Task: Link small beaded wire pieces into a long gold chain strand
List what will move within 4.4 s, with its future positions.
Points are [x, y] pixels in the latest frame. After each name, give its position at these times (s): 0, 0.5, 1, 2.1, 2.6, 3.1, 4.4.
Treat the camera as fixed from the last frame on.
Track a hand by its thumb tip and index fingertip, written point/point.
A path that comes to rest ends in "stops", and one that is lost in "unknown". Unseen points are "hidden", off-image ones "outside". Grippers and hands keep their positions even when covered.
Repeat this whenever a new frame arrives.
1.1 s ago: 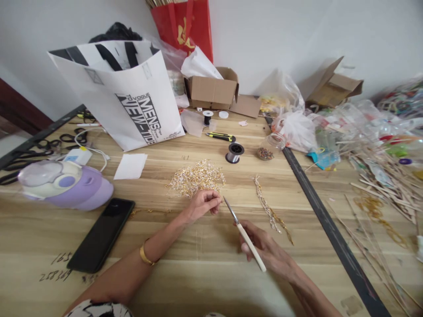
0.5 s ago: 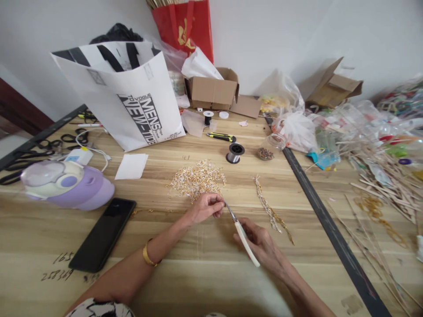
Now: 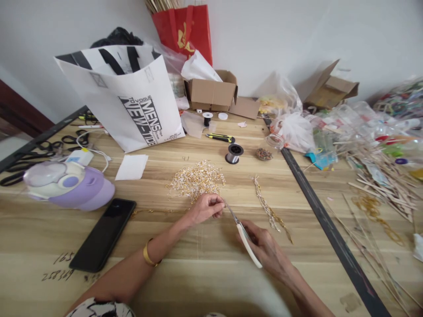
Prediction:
white-handled scissors: [243, 234] [239, 249] [241, 247] [241, 247] [241, 247] [241, 247] [235, 248]
short gold beaded wire chain: [225, 205] [218, 194] [224, 205] [230, 208] [230, 213] [231, 215] [235, 216]
left hand: [228, 206]/[224, 210] [218, 196]/[219, 193] [221, 204]/[225, 200] [218, 214]/[222, 214] [212, 215]/[215, 215] [221, 208]/[223, 211] [213, 214]/[216, 215]
right hand: [240, 233]/[235, 227] [246, 255]/[234, 243] [237, 222]/[230, 204] [240, 209]/[241, 212] [241, 214]/[245, 217] [238, 225]/[241, 227] [234, 249]/[230, 244]

